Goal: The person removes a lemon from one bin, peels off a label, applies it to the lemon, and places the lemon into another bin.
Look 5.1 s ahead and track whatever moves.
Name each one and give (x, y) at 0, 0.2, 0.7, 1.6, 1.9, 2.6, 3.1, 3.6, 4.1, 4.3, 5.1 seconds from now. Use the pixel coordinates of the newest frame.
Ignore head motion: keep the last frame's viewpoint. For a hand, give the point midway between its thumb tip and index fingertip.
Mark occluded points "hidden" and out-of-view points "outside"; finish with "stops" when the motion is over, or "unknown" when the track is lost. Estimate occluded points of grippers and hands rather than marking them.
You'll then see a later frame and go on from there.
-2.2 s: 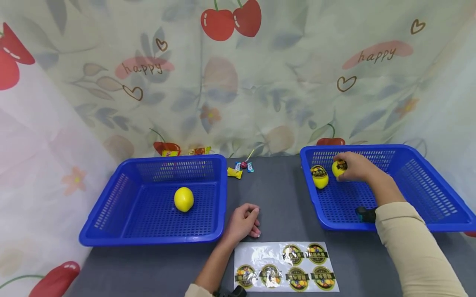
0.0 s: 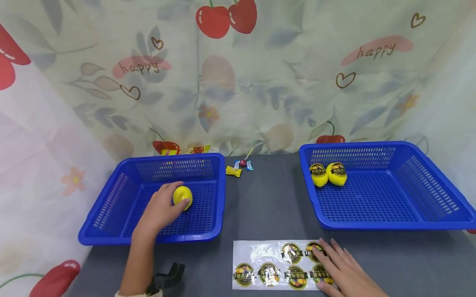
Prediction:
yellow lemon: (182, 197) (183, 198) (184, 204) (188, 210) (196, 202) (245, 200) (267, 209) (271, 212) stops
left hand: (189, 189) (188, 194) (192, 200) (197, 208) (205, 198) (251, 197) (272, 205) (274, 208) (272, 208) (269, 209) (287, 253)

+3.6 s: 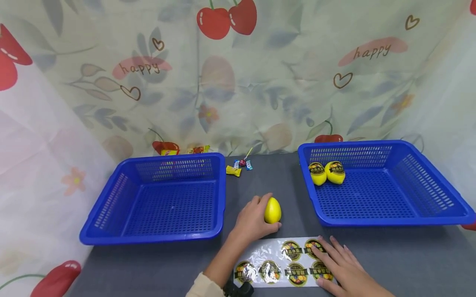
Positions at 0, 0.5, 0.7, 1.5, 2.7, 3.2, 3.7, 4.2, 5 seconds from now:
round black and gold sticker: (291, 251) (291, 251) (291, 251) (289, 253) (272, 220) (267, 207) stops
left hand: (275, 206) (272, 207) (269, 208) (288, 251) (272, 209) (266, 195) (264, 194) stops
right hand: (309, 258) (309, 257) (309, 258) (307, 260) (301, 256) (278, 216) (273, 194) stops

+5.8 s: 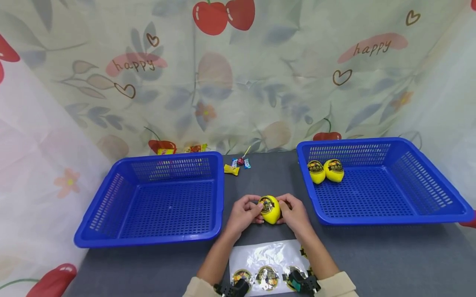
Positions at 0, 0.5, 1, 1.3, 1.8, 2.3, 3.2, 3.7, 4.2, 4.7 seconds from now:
yellow lemon: (270, 210) (273, 210) (274, 210) (275, 209) (275, 209) (274, 209) (275, 209) (284, 189) (322, 167) hidden
round black and gold sticker: (267, 205) (270, 204) (273, 205) (274, 205) (273, 205) (272, 204) (280, 192) (285, 184) (327, 162) hidden
right hand: (275, 198) (270, 196) (272, 195) (274, 194) (275, 196) (277, 195) (270, 207) (279, 187) (316, 166) unknown

